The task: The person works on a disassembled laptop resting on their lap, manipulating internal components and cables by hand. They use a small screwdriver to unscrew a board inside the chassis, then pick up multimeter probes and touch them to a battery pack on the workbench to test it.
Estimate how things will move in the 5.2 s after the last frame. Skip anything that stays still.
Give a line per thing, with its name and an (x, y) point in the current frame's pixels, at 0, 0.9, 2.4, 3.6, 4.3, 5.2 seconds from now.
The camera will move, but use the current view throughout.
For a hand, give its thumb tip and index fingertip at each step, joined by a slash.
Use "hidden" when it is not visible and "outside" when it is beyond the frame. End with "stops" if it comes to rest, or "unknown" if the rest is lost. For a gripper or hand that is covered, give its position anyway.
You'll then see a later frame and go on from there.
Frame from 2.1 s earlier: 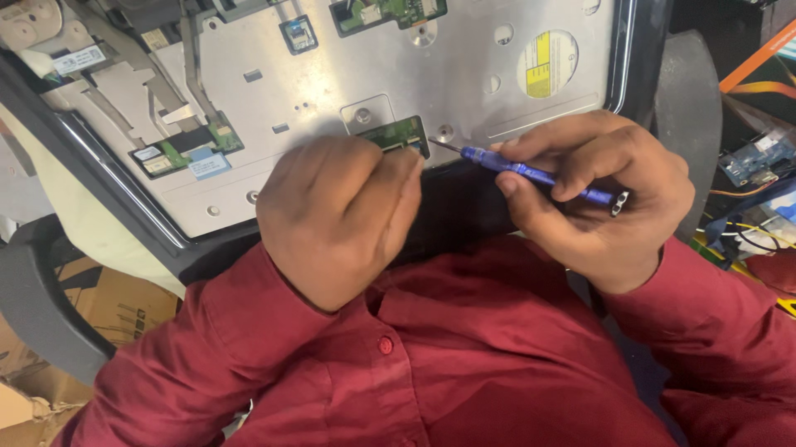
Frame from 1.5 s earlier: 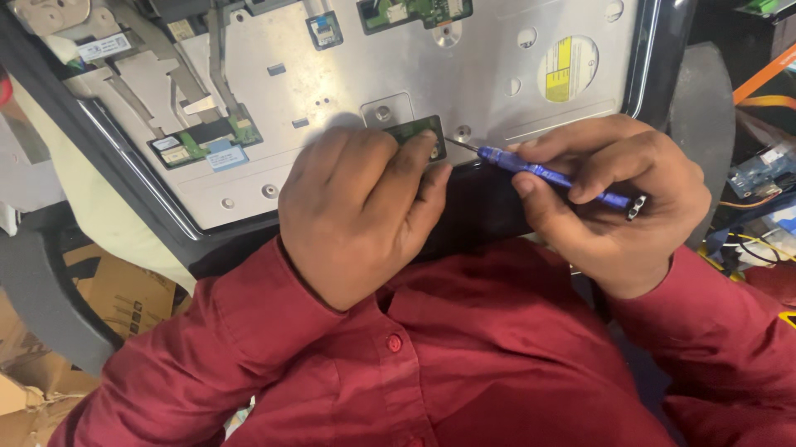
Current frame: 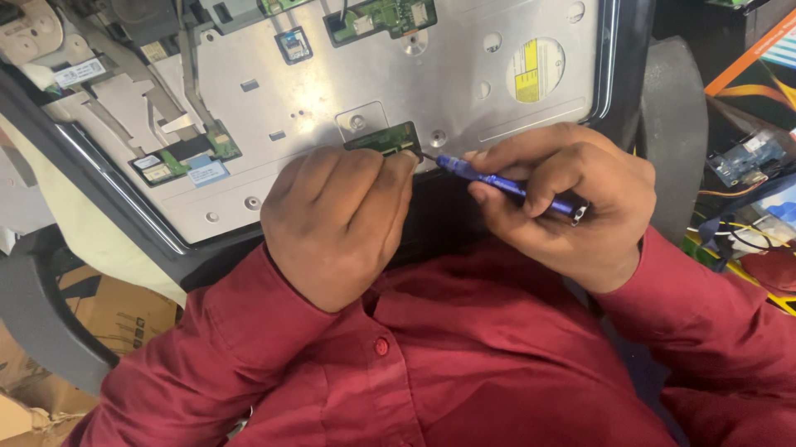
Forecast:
left hand: (402, 169)/(406, 153) (402, 172)/(407, 156) (395, 177)/(396, 173) (403, 190)/(391, 145) (400, 210)/(383, 180) (337, 119)/(324, 88)
right hand: (477, 187)/(537, 201) (490, 198)/(551, 218) (465, 173)/(426, 151) (471, 181)/(435, 156) (455, 182)/(410, 107) (421, 173)/(383, 112)

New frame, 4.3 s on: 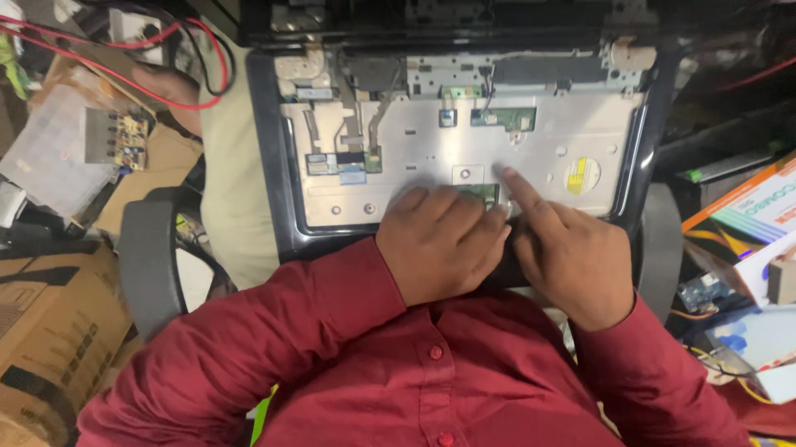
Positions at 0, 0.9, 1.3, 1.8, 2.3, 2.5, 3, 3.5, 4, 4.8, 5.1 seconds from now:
disassembled laptop with blue lid: (466, 134) (466, 134) (466, 134) (466, 134) (466, 134) (466, 134) (466, 134) (466, 134) (466, 134) (439, 119) (470, 130)
left hand: (502, 226)/(503, 201) (465, 163)/(459, 144) (464, 152)/(455, 132) (470, 137)/(472, 96) (482, 135)/(473, 98) (483, 130)/(474, 89) (483, 130)/(477, 91) (478, 147)/(481, 125) (490, 158)/(489, 142) unknown
right hand: (520, 230)/(511, 169) (504, 214)/(494, 168) (505, 208)/(492, 162) (516, 211)/(499, 165) (515, 214)/(499, 170) (516, 212)/(500, 170) (517, 210)/(500, 171) (516, 209)/(500, 171) (516, 219)/(504, 178) (499, 222)/(488, 176) (614, 186)/(610, 146)

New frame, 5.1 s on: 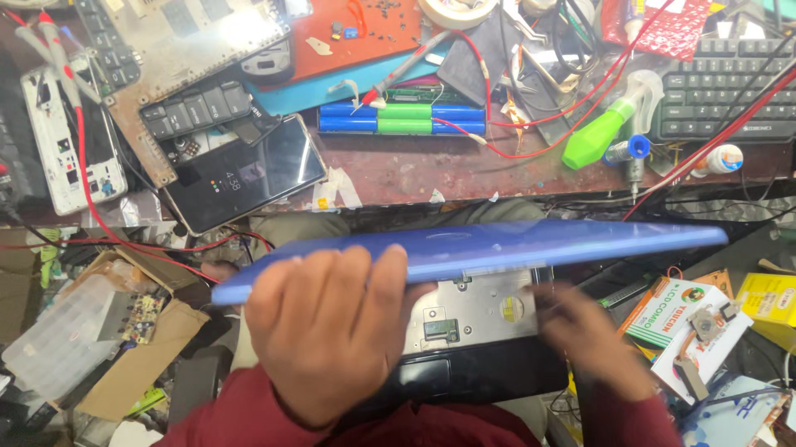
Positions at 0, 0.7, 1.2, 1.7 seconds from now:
blue precision screwdriver: hidden (543, 59) (542, 89) (542, 89)
disassembled laptop with blue lid: (445, 288) (434, 298) (430, 298) (425, 287)
left hand: (422, 276)/(388, 250) (398, 285)/(395, 248) (339, 266)/(349, 229) (328, 175)/(324, 130)
right hand: (548, 316)/(537, 290) (537, 59)/(542, 13) (542, 343)/(547, 340) (471, 375)/(471, 362)

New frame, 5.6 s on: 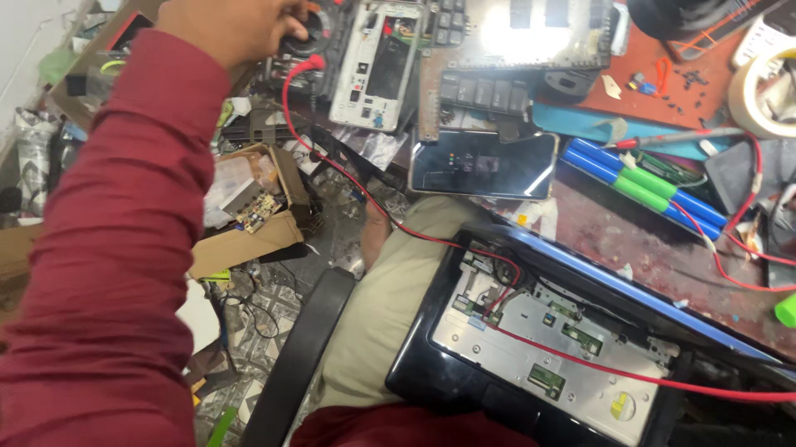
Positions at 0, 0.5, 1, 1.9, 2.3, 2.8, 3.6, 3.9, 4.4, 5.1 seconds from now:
gray multimeter probe with red lead: hidden outside (748, 133) (657, 121) (665, 123) (659, 121) (654, 116) (652, 117) (660, 116) (674, 114)
gray multimeter probe with black lead: hidden outside outside (785, 208) (795, 204) outside (791, 206) (778, 208) (770, 211) (733, 202)

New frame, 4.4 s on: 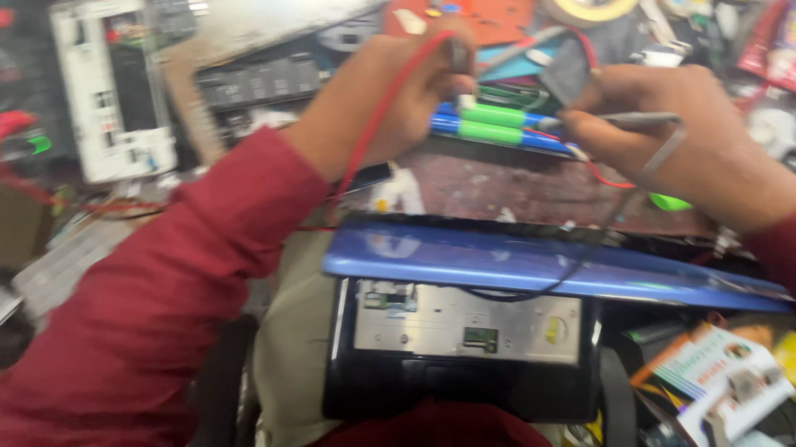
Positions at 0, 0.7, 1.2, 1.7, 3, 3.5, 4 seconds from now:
gray multimeter probe with black lead: (609, 120) (566, 119) (581, 118) (632, 107) hidden hidden hidden
left hand: (466, 78)/(469, 65) (492, 77)/(485, 47) (496, 70)/(493, 34) (481, 71)/(471, 48) outside unknown
right hand: (581, 128)/(584, 126) (561, 101)/(567, 112) (569, 112)/(571, 121) (596, 103)/(602, 104) (576, 162)/(568, 110) (547, 158)/(556, 142) (542, 143)/(536, 138)

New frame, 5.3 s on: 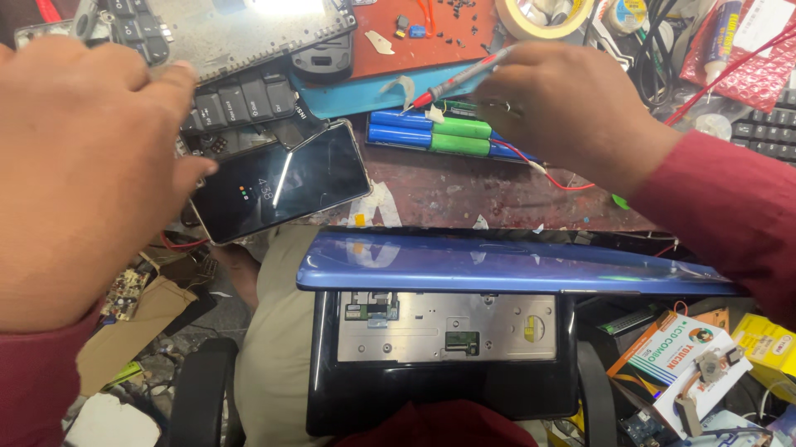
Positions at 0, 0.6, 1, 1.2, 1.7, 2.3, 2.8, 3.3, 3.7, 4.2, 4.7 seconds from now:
red-tipped gray probe with thin red wire: (458, 81) (456, 69) (480, 55) (485, 57) (487, 60) (479, 66) (475, 66) (443, 51) (435, 52) (508, 39) (479, 101)
small strip of masking tape: (399, 88) (406, 125) (415, 134) (416, 135) (417, 130) (397, 124) (395, 125) (361, 125) (363, 134) hidden hidden
left hand: (193, 170)/(176, 65) (269, 169)/(256, 102) (284, 173)/(271, 116) (302, 167)/(276, 138) (378, 140)/(389, 140) (364, 141)/(359, 141) (360, 145)/(367, 145) (330, 152)/(348, 148) (360, 153)/(373, 147) (363, 145)/(370, 146) (365, 143)/(369, 145)
right hand: (482, 118)/(480, 104) (488, 68)/(462, 62) (461, 90)/(452, 72) (473, 94)/(453, 80) (472, 97)/(453, 81) (460, 104)/(463, 86) (462, 113)/(437, 90) (490, 106)/(463, 92) (423, 65)/(453, 94) (467, 86)/(479, 62) (452, 130)/(469, 101)

